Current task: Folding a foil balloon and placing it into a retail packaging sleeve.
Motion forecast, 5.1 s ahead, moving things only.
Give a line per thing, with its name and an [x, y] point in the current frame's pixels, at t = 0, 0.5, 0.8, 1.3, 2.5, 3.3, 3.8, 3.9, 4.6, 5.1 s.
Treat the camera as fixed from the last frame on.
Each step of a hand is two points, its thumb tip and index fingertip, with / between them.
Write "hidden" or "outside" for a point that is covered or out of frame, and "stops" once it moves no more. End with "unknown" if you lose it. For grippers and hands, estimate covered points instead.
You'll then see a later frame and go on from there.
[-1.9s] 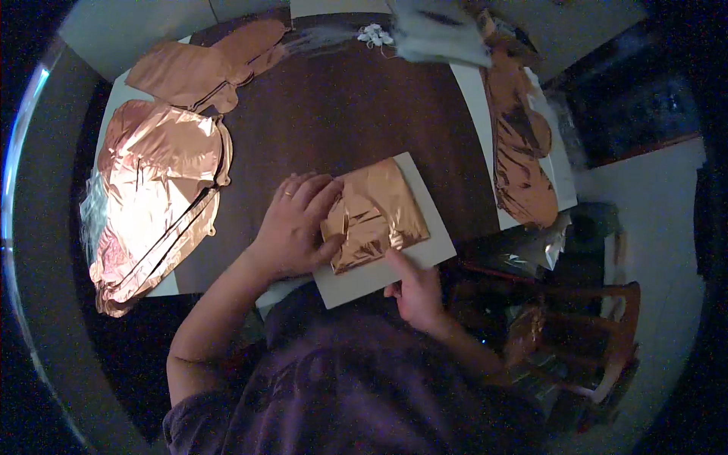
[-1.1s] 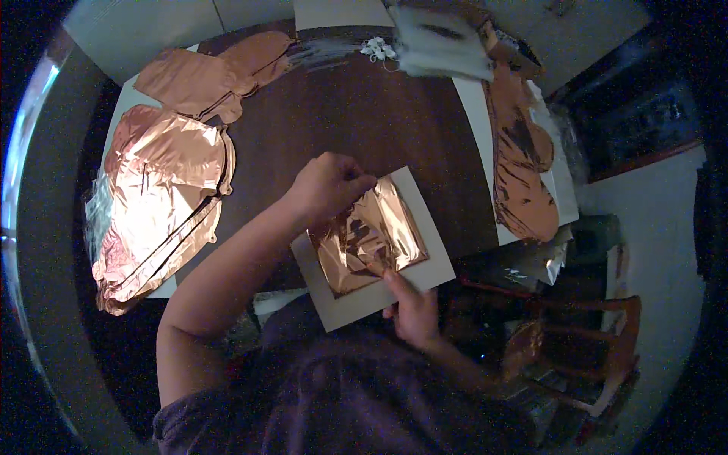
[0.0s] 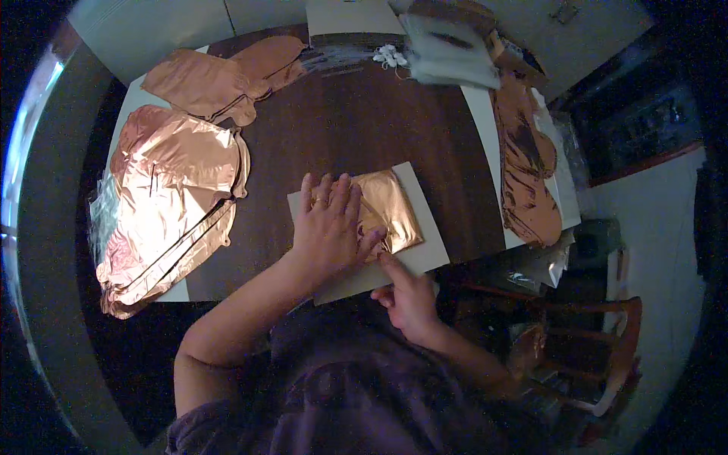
folded rose-gold foil balloon: [369, 216] [361, 219] [359, 214] [357, 215] [354, 221] [353, 223] [361, 214] [365, 216] [359, 212] [368, 217]
white cardboard backing card: [369, 232] [359, 234] [360, 231] [360, 231] [360, 231] [360, 231] [360, 231] [360, 231] [424, 264] [382, 181]
left hand: [374, 227]/[352, 192] [368, 236]/[348, 188] [359, 236]/[350, 191] unknown
right hand: [385, 250]/[380, 256] [420, 281]/[412, 286] [342, 224]/[349, 179] [359, 226]/[368, 175] [361, 224]/[367, 173] [358, 228]/[368, 177] [443, 250]/[448, 250] [437, 272]/[439, 275] [491, 272]/[485, 264] [438, 216]/[441, 220]

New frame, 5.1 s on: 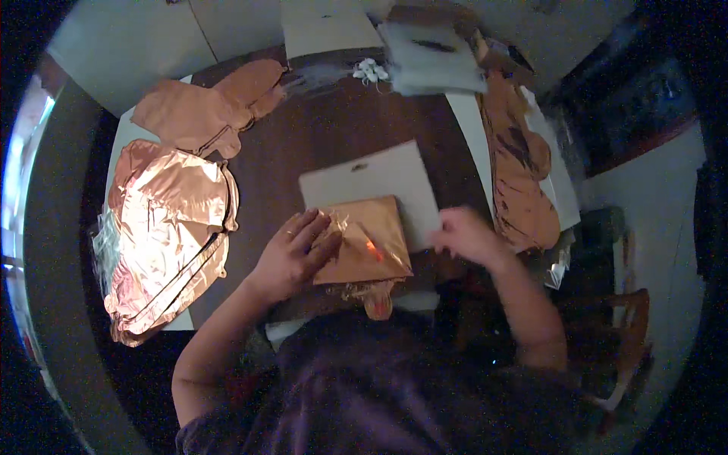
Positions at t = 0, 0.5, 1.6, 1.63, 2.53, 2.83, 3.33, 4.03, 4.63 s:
folded rose-gold foil balloon: [358, 240] [360, 235] [356, 223] [356, 220] [361, 221] [363, 213] [367, 245] stops
white cardboard backing card: [371, 201] [358, 240] stops
small rose-gold foil balloon with valve tab: [370, 292] [370, 292] [370, 292] [370, 292] [358, 278] [354, 255] hidden hidden hidden
small white ribbon bundle: hidden hidden [428, 199] [435, 226] hidden hidden hidden hidden hidden
left hand: [319, 262]/[336, 232] [324, 259]/[338, 228] [322, 249]/[337, 219] [322, 248]/[337, 219] [330, 246]/[345, 228] [333, 240]/[347, 217] [348, 284]/[352, 237] [371, 277]/[351, 216] [372, 279]/[351, 216]
right hand: [429, 232]/[433, 235] [425, 210]/[436, 208] [431, 193]/[433, 188] [440, 221]/[442, 217] [394, 277]/[385, 265] [383, 225]/[395, 206] [408, 238]/[403, 201] [375, 241]/[377, 195] [374, 244]/[379, 196]

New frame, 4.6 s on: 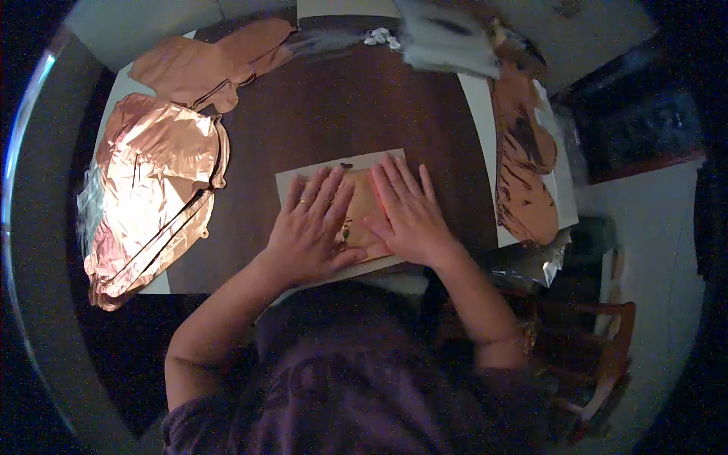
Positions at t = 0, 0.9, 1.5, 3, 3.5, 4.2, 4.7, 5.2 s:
folded rose-gold foil balloon: [359, 216] [382, 254] [423, 225] [415, 270] [412, 273] [398, 258] [402, 253] [411, 253]
white cardboard backing card: [347, 214] [368, 251] [417, 226] [405, 270] [402, 272] [389, 261] [395, 252] [403, 253]
clear plastic packaging sleeve: hidden hidden [436, 42] [366, 165] [365, 164] [374, 173] [380, 166] [372, 167]
left hand: [362, 253]/[346, 184] [372, 290]/[364, 224] [425, 46]/[420, 36] [347, 202]/[344, 187] [349, 187]/[342, 181] [356, 221]/[348, 199] [354, 212]/[351, 203] [354, 211]/[346, 202]
right hand: [367, 217]/[377, 166] [392, 282]/[398, 264] [443, 256]/[435, 264] [444, 283]/[443, 261] [442, 287]/[443, 263] [428, 271]/[426, 247] [428, 271]/[433, 248] [435, 276]/[439, 264]

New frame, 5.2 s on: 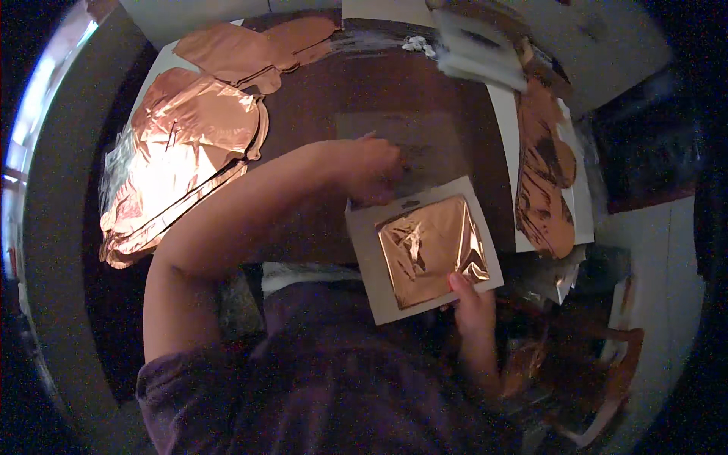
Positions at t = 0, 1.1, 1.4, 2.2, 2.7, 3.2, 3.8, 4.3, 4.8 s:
folded rose-gold foil balloon: [431, 250] [417, 241] [420, 239] [374, 277] [377, 300] [380, 231] [389, 219] [384, 212] [382, 210]
white cardboard backing card: [423, 249] [410, 240] [412, 237] [364, 275] [369, 287] [372, 222] [381, 216] [376, 210] [370, 207]
clear plastic packaging sleeve: [403, 159] [418, 156] [419, 163] [367, 227] [372, 273] [373, 213] [381, 206] [376, 210] [370, 207]
left hand: [381, 199]/[374, 191] [386, 208]/[385, 201] [387, 217]/[387, 205] [330, 252]/[329, 245] [320, 310]/[323, 300] [336, 284]/[342, 260] [354, 270]/[364, 264] [364, 275]/[373, 269] [348, 288]/[345, 252]
right hand: [452, 275]/[457, 265] [426, 275]/[422, 275] [430, 272]/[427, 268] [430, 312]/[410, 306] [431, 298]/[419, 296] [388, 292]/[391, 267] [389, 278]/[384, 257] [390, 275]/[383, 249] [412, 263]/[435, 230]

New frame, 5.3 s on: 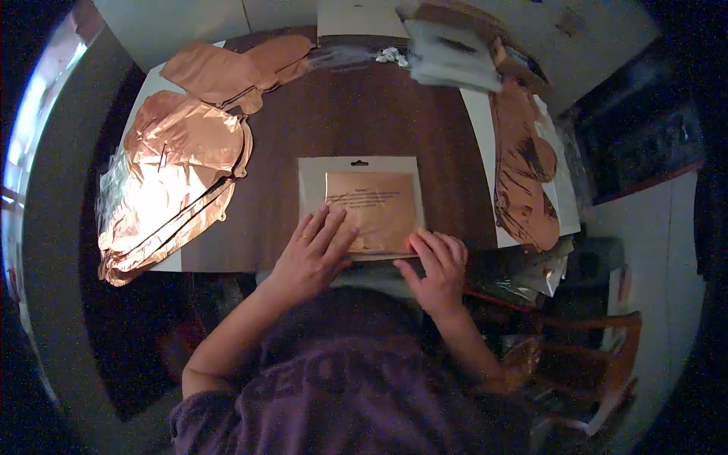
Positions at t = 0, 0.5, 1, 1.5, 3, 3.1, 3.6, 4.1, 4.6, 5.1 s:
folded rose-gold foil balloon: [370, 213] [370, 209] [369, 208] [369, 210] [368, 203] [369, 200] [365, 197] [367, 200] [364, 188] [371, 187]
white cardboard backing card: [359, 209] [362, 205] [361, 204] [361, 205] [361, 200] [361, 197] [358, 193] [360, 195] [356, 185] [363, 185]
clear plastic packaging sleeve: [359, 209] [362, 205] [360, 207] [361, 208] [361, 202] [361, 199] [359, 195] [360, 197] [356, 188] [362, 188]
thin clear plastic straw: hidden hidden hidden hidden hidden hidden hidden [355, 92] [429, 226] [422, 237]
left hand: [346, 262]/[355, 225] [352, 259]/[359, 215] [379, 257]/[393, 215] [379, 257]/[390, 217] [355, 256]/[361, 214] [356, 251]/[362, 211] [346, 251]/[361, 218] [347, 258]/[364, 226] [359, 238]/[365, 219] [367, 230]/[369, 218]
right hand: [398, 264]/[414, 235] [416, 264]/[430, 255] [405, 263]/[392, 273] [403, 266]/[391, 277] [410, 247]/[412, 231] [411, 243]/[410, 228] [420, 215]/[414, 199] [371, 99]/[373, 94] [437, 235]/[438, 227] [418, 251]/[418, 246]

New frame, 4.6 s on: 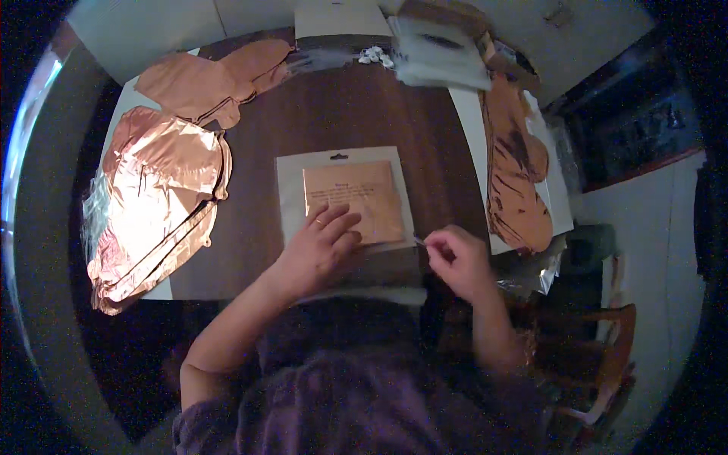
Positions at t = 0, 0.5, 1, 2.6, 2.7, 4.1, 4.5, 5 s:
folded rose-gold foil balloon: [351, 204] [360, 204] [357, 204] [359, 218] stops
white cardboard backing card: [344, 200] [352, 203] [347, 201] [352, 215] [352, 216] [347, 222] stops
clear plastic packaging sleeve: [344, 202] [351, 204] [347, 202] [351, 216] [350, 217] [347, 224] stops
thin clear plastic straw: [422, 242] [415, 255] [412, 220] [411, 227] stops
left hand: [349, 255]/[355, 236] [358, 248]/[359, 236] [355, 258]/[362, 235] [381, 294]/[397, 262] [381, 294]/[396, 262] [216, 307]/[214, 303] [220, 323]/[218, 320] [212, 325]/[211, 321]
right hand: [430, 248]/[430, 240] [411, 266]/[410, 262] [415, 255]/[422, 225] [418, 278]/[422, 271] [418, 279]/[422, 272] [408, 284]/[416, 279] [408, 287]/[415, 281] [423, 293]/[431, 289]

